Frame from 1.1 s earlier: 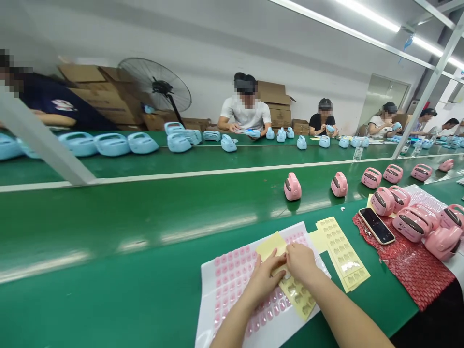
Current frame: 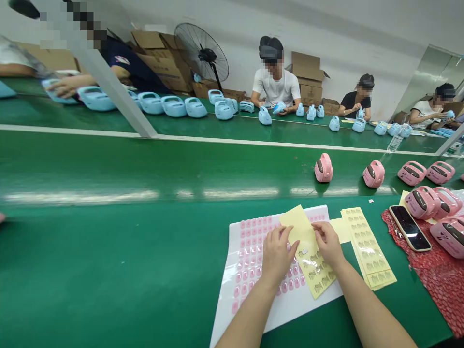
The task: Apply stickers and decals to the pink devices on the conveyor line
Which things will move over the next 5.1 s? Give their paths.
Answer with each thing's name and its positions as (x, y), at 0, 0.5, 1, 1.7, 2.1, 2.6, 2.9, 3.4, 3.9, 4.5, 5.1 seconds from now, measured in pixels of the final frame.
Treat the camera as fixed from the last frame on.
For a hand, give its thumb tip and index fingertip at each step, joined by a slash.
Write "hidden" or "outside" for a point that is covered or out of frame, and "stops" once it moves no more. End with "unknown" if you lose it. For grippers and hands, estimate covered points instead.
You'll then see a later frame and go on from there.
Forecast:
half-used yellow decal sheet: (308, 251) (301, 256) (301, 259) (304, 262) (308, 263) (310, 264) (311, 267) (311, 268) (313, 272) (304, 270) (304, 268)
left hand: (295, 240)/(294, 227) (296, 233)/(294, 223) (300, 237)/(294, 223) (301, 238)/(296, 229) (298, 234)/(287, 222) (302, 235)/(293, 223) (303, 236)/(294, 224) (304, 237)/(296, 225) (304, 237)/(296, 225) (295, 231)/(287, 222) (304, 239)/(299, 231)
right hand: (316, 232)/(311, 226) (312, 232)/(310, 219) (306, 237)/(306, 223) (308, 235)/(311, 219) (305, 237)/(305, 231) (304, 240)/(304, 231) (307, 238)/(304, 234) (306, 242)/(300, 239) (308, 243)/(301, 241) (306, 240)/(299, 237) (311, 235)/(307, 235)

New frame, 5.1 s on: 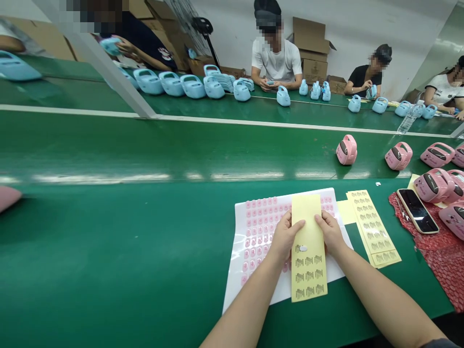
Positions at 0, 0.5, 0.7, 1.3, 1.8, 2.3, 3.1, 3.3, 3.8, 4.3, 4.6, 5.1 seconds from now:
left hand: (308, 219)/(302, 211) (310, 219)/(304, 212) (311, 220)/(304, 212) (302, 215)/(299, 209) (303, 215)/(298, 204) (314, 223)/(305, 203) (309, 219)/(298, 199) (309, 219)/(301, 200) (308, 219)/(303, 203) (308, 218)/(301, 203) (310, 220)/(304, 202) (313, 223)/(309, 206)
right hand: (314, 215)/(311, 216) (312, 216)/(312, 222) (312, 216)/(312, 223) (314, 215)/(317, 222) (318, 211)/(320, 219) (323, 211)/(322, 207) (315, 217)/(314, 205) (315, 217)/(314, 204) (313, 218)/(310, 208) (314, 218)/(311, 209) (314, 217)/(313, 213) (317, 217)/(316, 214)

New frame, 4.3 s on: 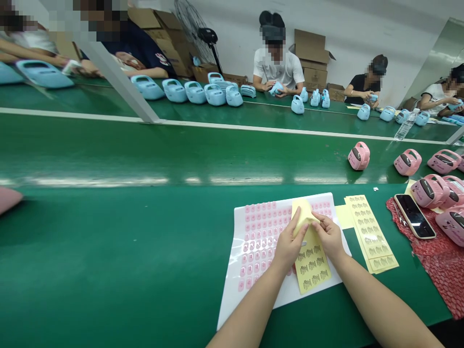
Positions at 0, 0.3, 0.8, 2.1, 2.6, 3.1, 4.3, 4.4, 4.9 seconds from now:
left hand: (307, 223)/(300, 207) (309, 225)/(303, 207) (312, 228)/(308, 211) (309, 227)/(312, 217) (305, 223)/(309, 214) (287, 213)/(287, 202) (294, 215)/(283, 202) (295, 218)/(285, 200) (305, 229)/(308, 217)
right hand: (312, 222)/(310, 214) (313, 221)/(312, 218) (315, 221)/(314, 219) (312, 225)/(307, 223) (310, 225)/(307, 216) (308, 224)/(315, 205) (306, 227)/(307, 229) stops

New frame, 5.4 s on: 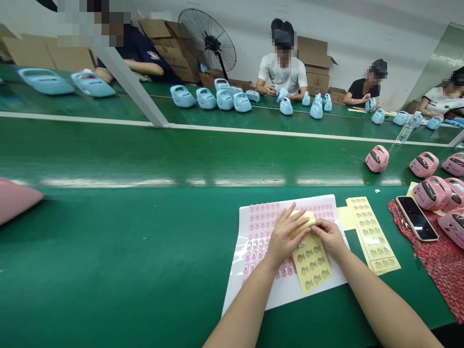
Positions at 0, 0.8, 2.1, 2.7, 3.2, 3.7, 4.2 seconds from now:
left hand: (308, 229)/(311, 219) (308, 231)/(308, 220) (309, 228)/(312, 229) (309, 229)/(314, 229) (297, 216)/(289, 202) (299, 217)/(298, 205) (304, 219)/(304, 212)
right hand: (311, 227)/(308, 228) (315, 224)/(312, 222) (312, 227)/(310, 226) (313, 226)/(311, 228) (315, 224)/(318, 206) (317, 221)/(319, 212) (315, 222)/(317, 216)

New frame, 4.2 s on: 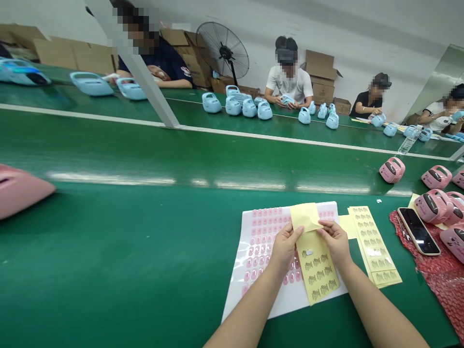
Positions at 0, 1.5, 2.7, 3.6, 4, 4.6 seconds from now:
left hand: (306, 225)/(306, 218) (308, 226)/(308, 225) (311, 233)/(308, 221) (310, 233)/(312, 227) (311, 231)/(311, 226) (309, 228)/(305, 218)
right hand: (317, 229)/(319, 223) (315, 230)/(314, 224) (319, 228)/(317, 228) (315, 232)/(312, 231) (318, 229)/(315, 227) (324, 223)/(321, 216)

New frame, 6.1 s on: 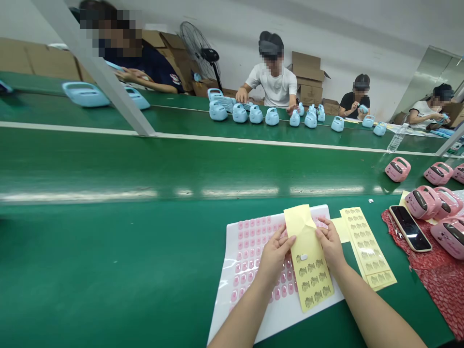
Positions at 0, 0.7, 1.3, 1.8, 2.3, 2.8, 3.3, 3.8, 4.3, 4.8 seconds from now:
half-used yellow decal sheet: (307, 255) (301, 234) (301, 235) (300, 236) (298, 235) (301, 248) (299, 243) (306, 243) (300, 245) (300, 241)
left hand: (299, 236)/(292, 222) (302, 240)/(297, 232) (303, 240)/(298, 236) (301, 239)/(296, 234) (298, 238)/(294, 233) (287, 230)/(283, 230) (286, 228)/(284, 227) (310, 248)/(302, 226) (307, 246)/(303, 235) (304, 244)/(299, 227)
right hand: (316, 229)/(317, 219) (302, 246)/(298, 234) (303, 243)/(300, 240) (304, 243)/(302, 241) (304, 243)/(301, 240) (319, 229)/(317, 223) (313, 234)/(311, 224) (316, 234)/(312, 230) (311, 240)/(309, 236) (312, 238)/(309, 229)

